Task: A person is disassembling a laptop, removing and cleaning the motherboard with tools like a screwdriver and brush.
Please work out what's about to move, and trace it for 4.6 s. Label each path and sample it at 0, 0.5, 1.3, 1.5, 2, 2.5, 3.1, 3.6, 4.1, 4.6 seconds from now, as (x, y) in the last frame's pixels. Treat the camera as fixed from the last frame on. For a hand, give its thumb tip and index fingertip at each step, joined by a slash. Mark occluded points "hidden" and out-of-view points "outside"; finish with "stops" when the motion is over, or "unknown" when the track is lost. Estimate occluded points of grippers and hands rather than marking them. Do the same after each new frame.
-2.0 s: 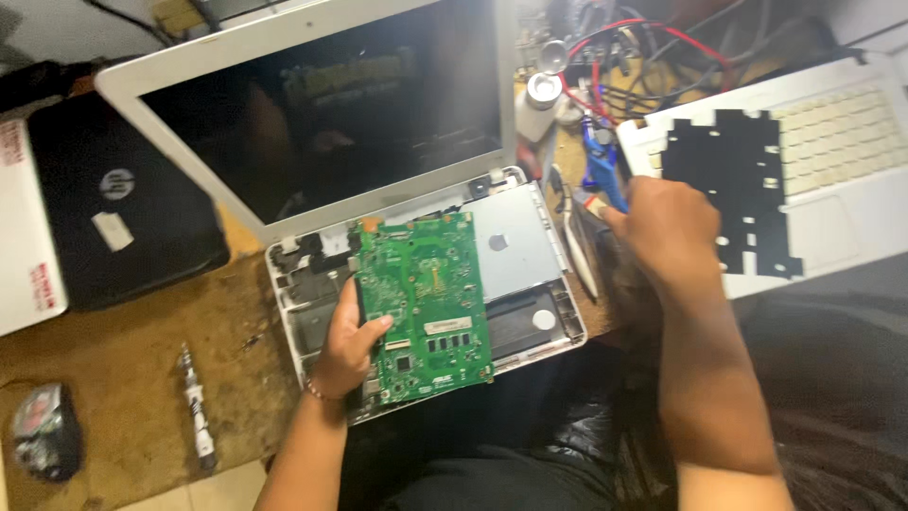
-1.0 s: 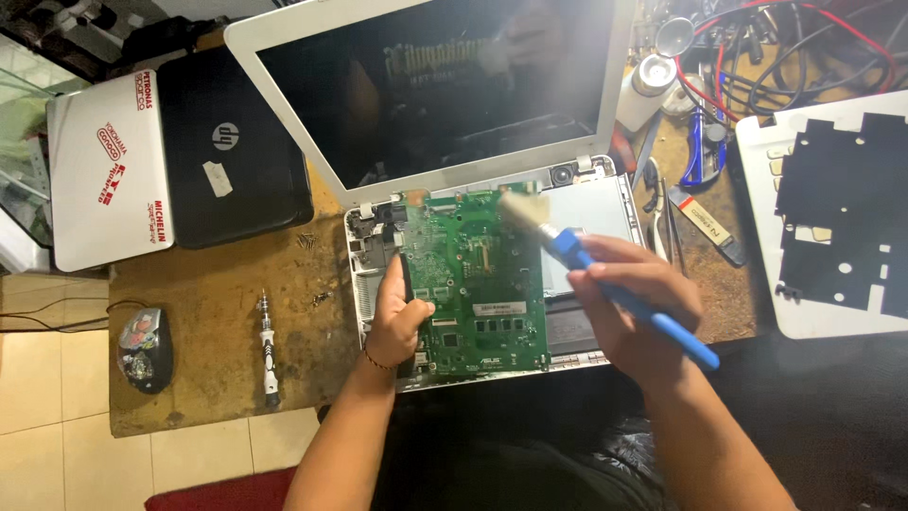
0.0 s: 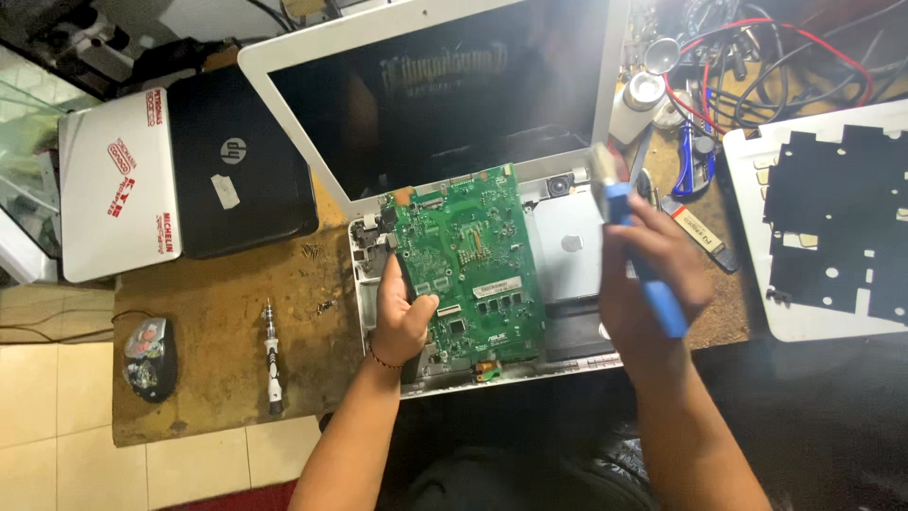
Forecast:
green laptop motherboard: (465, 273) (456, 258) (482, 269) (484, 283) (486, 282) (485, 272) (480, 266) (469, 258) (447, 247) (498, 291)
blue-handled paintbrush: (629, 231) (569, 265) (514, 278) (582, 244) (533, 215) (540, 247) (560, 249) (616, 254) (611, 245) (641, 253)
left hand: (419, 304)/(413, 253) (421, 303)/(406, 252) (445, 303)/(451, 256) (440, 312)/(418, 266) (451, 313)/(458, 259) (431, 310)/(428, 264) (435, 309)/(423, 257) (436, 306)/(404, 259) (444, 297)/(397, 251) (463, 295)/(462, 259)
right hand: (613, 227)/(607, 235) (549, 259)/(569, 281) (486, 279)/(500, 282) (548, 238)/(573, 243) (515, 216)/(512, 224) (514, 245)/(522, 246) (543, 244)/(553, 249) (613, 237)/(640, 215) (594, 244)/(617, 217) (633, 245)/(648, 227)

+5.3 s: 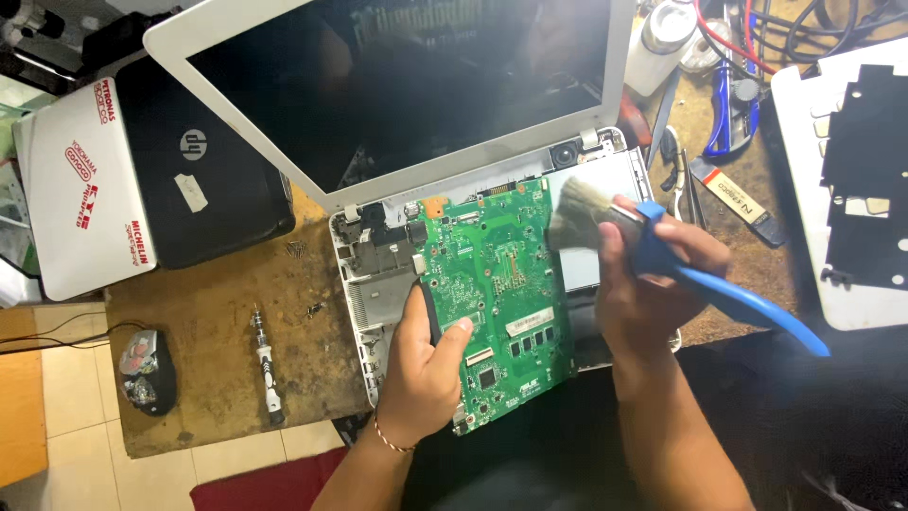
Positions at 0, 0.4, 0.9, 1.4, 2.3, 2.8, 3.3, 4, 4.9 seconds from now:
green laptop motherboard: (497, 301) (498, 305) (492, 281) (492, 278) (408, 314) (441, 325) (413, 313) (388, 328) (407, 328)
blue-handled paintbrush: (670, 258) (624, 298) (636, 305) (592, 286) (737, 141) (747, 204) stops
metal tweezers: (695, 202) (695, 202) (695, 202) (699, 194) (703, 185) (773, 186) (635, 297) (542, 362) (525, 369)
left hand: (462, 314)/(463, 273) (459, 318)/(464, 310) (439, 297)/(439, 235) (450, 293)/(451, 235) (377, 345)/(349, 299) (405, 360)/(379, 295) (391, 359)/(359, 291) (387, 388)/(333, 317) (412, 395)/(371, 331)
right hand: (611, 228)/(667, 232) (564, 306)/(597, 281) (544, 310)/(576, 325) (542, 285)/(556, 269) (692, 194)/(713, 181) (772, 191)/(765, 188) (612, 311)/(624, 286) (473, 359)/(492, 354) (462, 349)/(482, 360)

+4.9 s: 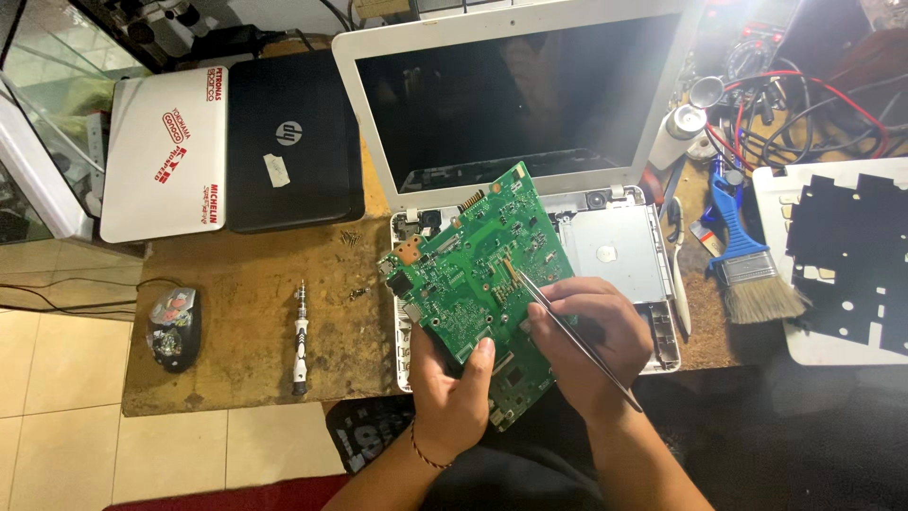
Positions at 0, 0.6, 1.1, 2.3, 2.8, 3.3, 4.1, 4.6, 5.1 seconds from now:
green laptop motherboard: (487, 288) (487, 292) (488, 291) (489, 275) (490, 280) (481, 281) (477, 266) (455, 277) (441, 283)
metal tweezers: (573, 336) (573, 339) (575, 340) (648, 273) (696, 282) (625, 270) (557, 309) (652, 344) (590, 352)
left hand: (484, 341)/(453, 288) (489, 347)/(457, 296) (487, 347)/(455, 294) (457, 301)/(429, 269) (446, 285)/(421, 250) (370, 291)/(430, 252) (500, 384)/(481, 345) (476, 370)/(450, 372) (495, 382)/(473, 389)
right hand: (534, 306)/(554, 312) (531, 308)/(551, 317) (534, 307)/(553, 320) (676, 267)/(672, 277) (627, 288)/(636, 280) (551, 281)/(552, 258) (525, 281)/(526, 284) (681, 334)/(622, 328) (547, 329)/(587, 321)

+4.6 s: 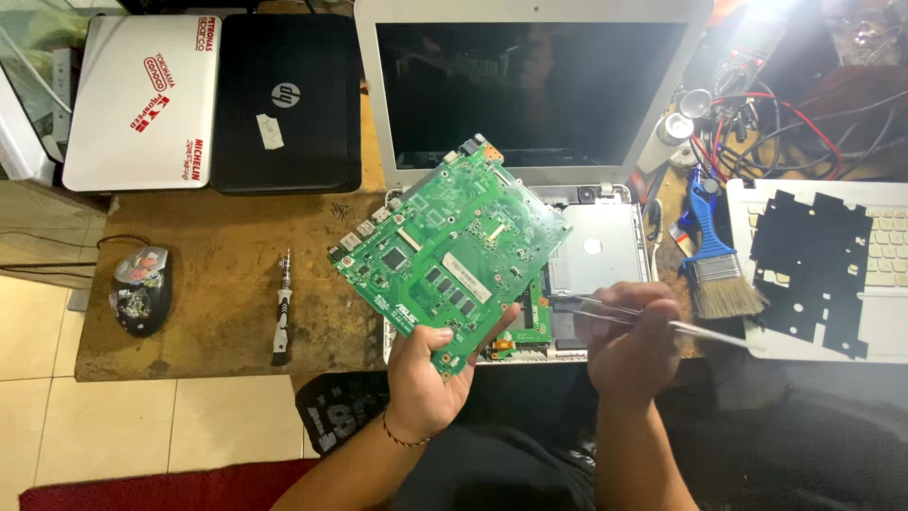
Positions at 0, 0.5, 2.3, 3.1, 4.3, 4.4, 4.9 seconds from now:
green laptop motherboard: (453, 253) (445, 254) (450, 257) (477, 265) (465, 264) (464, 267) (473, 258)
metal tweezers: (645, 321) (591, 325) (618, 246) stops
white toothbrush: (654, 253) (654, 253) (654, 253) (657, 275) (585, 281) (589, 284) (653, 246)
left hand: (466, 345)/(442, 345) (490, 353)/(471, 357) (455, 352)/(434, 336) (499, 357)/(515, 352) (477, 369)/(487, 376) (482, 367)/(483, 370) (487, 347)/(495, 344)
right hand: (672, 312)/(614, 308) (548, 303)/(587, 297) (621, 256)/(636, 252) (650, 266)/(650, 262) (579, 291)/(584, 283) (585, 287)/(588, 281) (652, 258)/(656, 249)

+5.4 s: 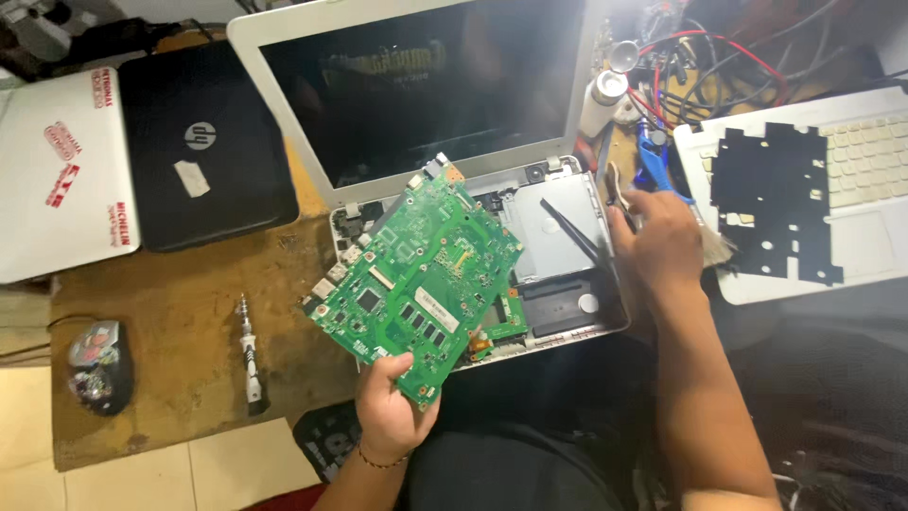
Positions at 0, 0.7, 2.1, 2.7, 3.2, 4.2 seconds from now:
green laptop motherboard: (418, 281) (473, 278) (488, 277) (495, 279) (396, 264) (478, 264)
metal tweezers: (572, 231) (692, 264) (534, 328) (515, 382) (556, 237) hidden
white toothbrush: (626, 213) (627, 226) (627, 226) (627, 226) (627, 226) (717, 210)
left hand: (436, 385)/(408, 362) (451, 379)/(451, 363) (479, 393)/(481, 383) (473, 374)/(467, 368) (426, 372)/(374, 356) (408, 342)/(414, 347)
right hand: (611, 216)/(625, 198) (674, 243)/(682, 253) (502, 316)/(508, 321) (534, 390)/(537, 378) (555, 246)/(567, 238) (696, 234)/(698, 217)

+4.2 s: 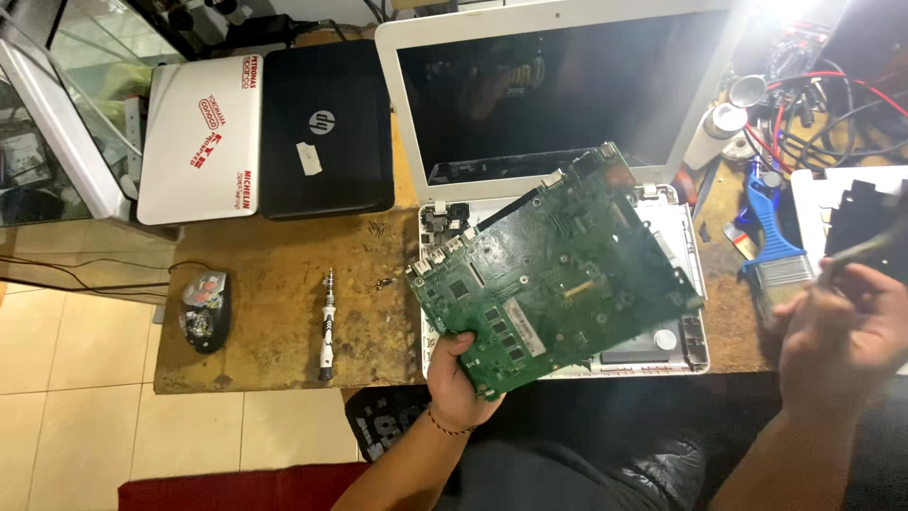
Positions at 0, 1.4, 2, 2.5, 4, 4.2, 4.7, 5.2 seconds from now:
green laptop motherboard: (556, 275) (534, 274) (527, 269) (534, 271) (526, 273) (508, 277) (436, 259) (565, 291)
white toothbrush: (844, 260) (536, 311) (531, 307) (535, 306) (622, 280) (734, 259) (734, 268) (717, 270)
left hand: (474, 338)/(479, 344) (494, 344)/(476, 329) (477, 324)/(472, 306) (476, 319)/(483, 306) (492, 360)/(485, 334) (453, 329)/(451, 312) (437, 353)/(424, 324) (525, 363)/(543, 342)
right hand: (811, 283)/(815, 266) (574, 355)/(554, 323) (569, 350)/(549, 317) (583, 354)/(562, 323) (639, 319)/(632, 292) (726, 293)/(735, 269) (723, 282)/(736, 263) (605, 303)/(605, 274)

